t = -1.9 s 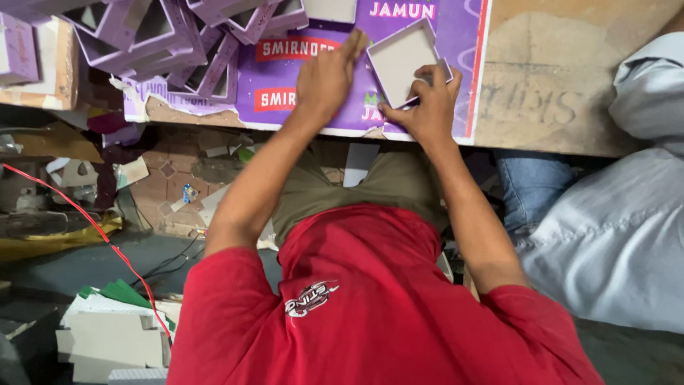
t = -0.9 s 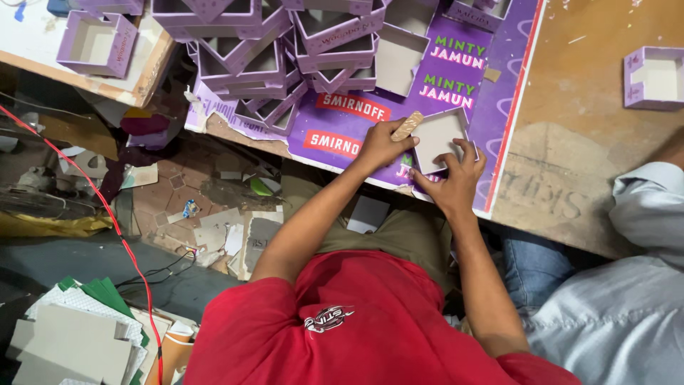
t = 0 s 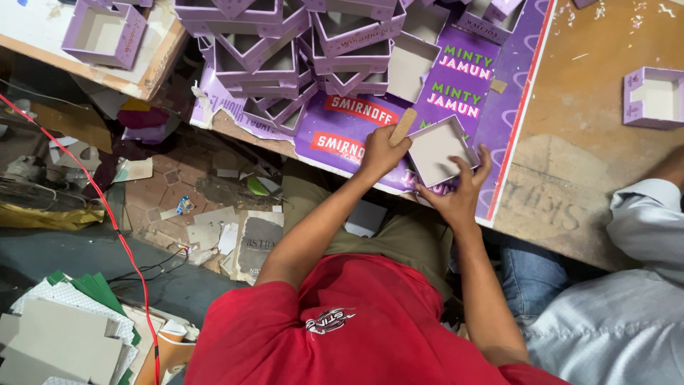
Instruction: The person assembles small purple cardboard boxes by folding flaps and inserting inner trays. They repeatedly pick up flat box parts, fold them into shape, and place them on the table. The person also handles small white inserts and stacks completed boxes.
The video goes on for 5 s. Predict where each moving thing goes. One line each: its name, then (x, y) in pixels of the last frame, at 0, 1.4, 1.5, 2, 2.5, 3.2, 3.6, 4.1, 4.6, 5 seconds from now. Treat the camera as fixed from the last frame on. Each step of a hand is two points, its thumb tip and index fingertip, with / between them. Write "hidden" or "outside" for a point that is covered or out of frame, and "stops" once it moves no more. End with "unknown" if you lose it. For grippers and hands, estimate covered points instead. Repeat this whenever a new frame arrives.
small purple box tray: (442, 152) (432, 128) (432, 129) (430, 120) (449, 118) (414, 145) (413, 145) (415, 143) (423, 153) (448, 142)
flat wooden stick: (402, 127) (412, 130) (411, 126) (408, 120) (403, 142) (424, 118) (426, 111) (415, 106) (426, 120) (399, 131)
left hand: (408, 140)/(405, 140) (391, 143)/(412, 123) (391, 137)/(409, 118) (393, 137)/(410, 116) (390, 152)/(394, 139) (417, 132)/(426, 112) (414, 124)/(428, 103) (400, 115)/(418, 94) (413, 135)/(428, 112) (391, 138)/(399, 116)
right hand: (419, 185)/(452, 160) (451, 155)/(452, 120) (450, 156)/(451, 120) (446, 153)/(448, 119) (447, 140)/(487, 116) (430, 161)/(420, 159) (430, 161)/(421, 159) (429, 167)/(423, 164) (436, 169)/(428, 166) (409, 180)/(427, 156)

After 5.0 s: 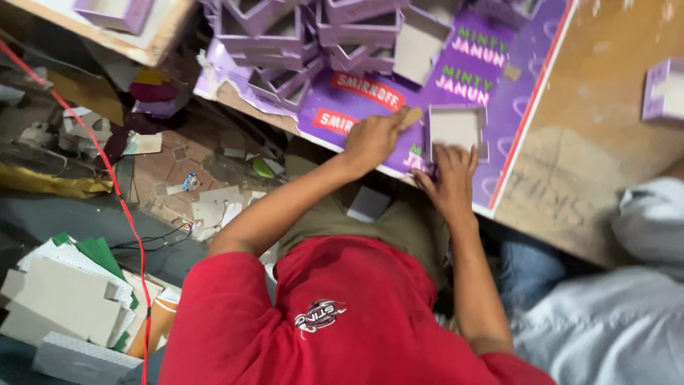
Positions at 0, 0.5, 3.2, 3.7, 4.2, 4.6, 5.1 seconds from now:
small purple box tray: (457, 133) (449, 121) outside outside stops
flat wooden stick: (408, 119) (428, 93) (385, 129) (398, 121) (395, 126) (396, 125) (397, 121)
left hand: (400, 125)/(409, 103) (402, 99)/(426, 84) (376, 140)/(376, 128) (387, 138)/(390, 121) (382, 141)/(385, 125) (383, 140)/(385, 121) (383, 140)/(385, 117)
right hand: (416, 170)/(436, 146) (419, 154)/(454, 149) outside unknown

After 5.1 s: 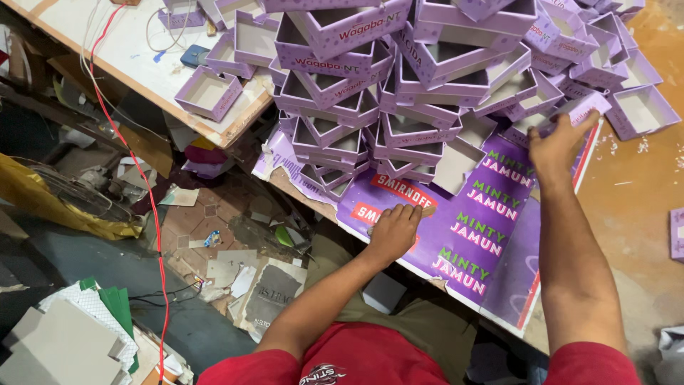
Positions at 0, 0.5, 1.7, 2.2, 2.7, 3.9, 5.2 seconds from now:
small purple box tray: (580, 112) (601, 111) (482, 240) (461, 228) (459, 218) (452, 216) (453, 223)
flat wooden stick: (426, 212) (424, 212) (408, 197) (438, 242) (440, 228) (380, 210) (387, 219)
left hand: (411, 226)/(417, 207) (410, 225)/(415, 206) (397, 209)/(399, 203) (418, 249)/(433, 233) (420, 233)/(439, 219) (421, 216)/(421, 213) (431, 230)/(442, 220)
right hand: (532, 130)/(554, 120) (580, 134)/(600, 120) (477, 264)/(504, 247) (486, 218)/(479, 208) (476, 203)/(476, 197) (458, 213)/(461, 178) (462, 219)/(463, 184)

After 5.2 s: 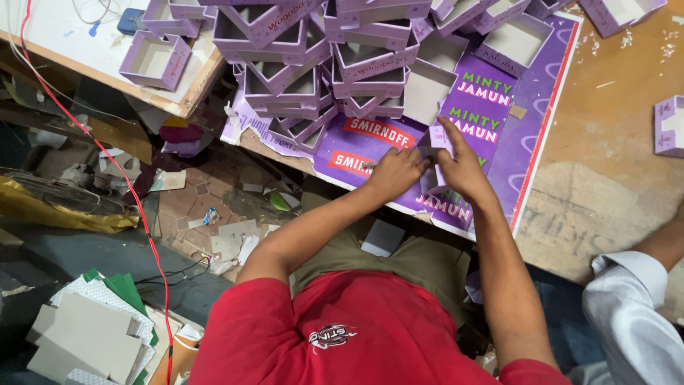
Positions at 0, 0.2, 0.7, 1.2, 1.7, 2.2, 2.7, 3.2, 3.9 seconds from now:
small purple box tray: (435, 158) (437, 158) (437, 161) (434, 160) (433, 157) (472, 120) (445, 118) (456, 162) (453, 171)
flat wooden stick: (370, 167) (370, 161) (369, 161) (370, 171) (367, 172) (402, 167) (401, 146) (420, 170) (416, 165)
left hand: (416, 170)/(425, 158) (414, 166)/(415, 160) (417, 169)/(417, 165) (415, 172)/(423, 170) (415, 176)/(421, 173) (397, 172)/(394, 169) (399, 156)/(397, 149) (425, 175)/(419, 167) (421, 165)/(425, 160)
right hand: (443, 153)/(440, 115) (443, 156)/(441, 121) (445, 156)/(441, 120) (443, 156)/(438, 119) (442, 153)/(438, 116) (493, 144)/(487, 136) (413, 145)/(431, 123) (451, 198)/(444, 195) (440, 209)/(471, 183)

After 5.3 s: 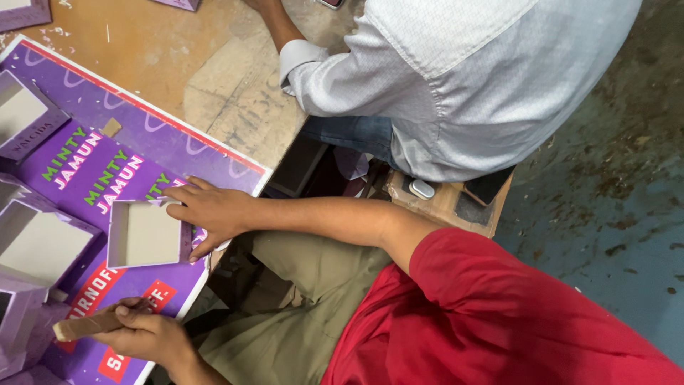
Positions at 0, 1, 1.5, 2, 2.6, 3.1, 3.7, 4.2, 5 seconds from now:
small purple box tray: (150, 233) (136, 241) (140, 241) (135, 252) (148, 241) (151, 239) (145, 250) (144, 260) (147, 249)
flat wooden stick: (94, 323) (145, 270) (153, 273) (152, 282) (156, 275) (148, 276) (87, 303) (96, 305) (118, 275)
left hand: (121, 312)/(83, 321) (150, 303)/(141, 293) (156, 304)/(148, 296) (158, 305)/(142, 295) (158, 295)/(126, 277) (150, 297)/(130, 273) (112, 317)/(82, 310) (111, 336)/(86, 324) (135, 307)/(110, 286)
right hand: (200, 259)/(176, 210) (188, 268)/(164, 218) (191, 269)/(168, 219) (185, 276)/(164, 229) (195, 263)/(169, 219) (193, 275)/(172, 214) (184, 287)/(179, 232) (184, 290)/(169, 241) (188, 288)/(164, 230)

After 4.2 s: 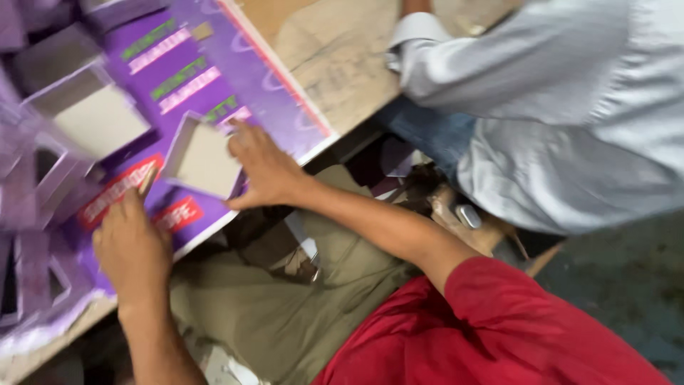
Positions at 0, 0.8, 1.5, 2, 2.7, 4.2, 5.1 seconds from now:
small purple box tray: (206, 157) (216, 147) (217, 150) (208, 153) (181, 162) (161, 130) (172, 150)
flat wooden stick: (147, 180) (172, 162) (174, 159) (193, 174) (101, 192) (167, 227) (130, 184)
left hand: (149, 214)/(133, 192) (175, 198)/(163, 168) (164, 187)/(163, 171) (202, 198)/(186, 175) (107, 211)/(91, 181) (201, 187)/(199, 179) (137, 202)/(112, 179)
right hand: (230, 201)/(235, 149) (236, 201)/(236, 137) (235, 199)/(243, 143) (231, 202)/(239, 151) (209, 202)/(217, 161) (208, 154)/(199, 162) (191, 193)/(193, 182)

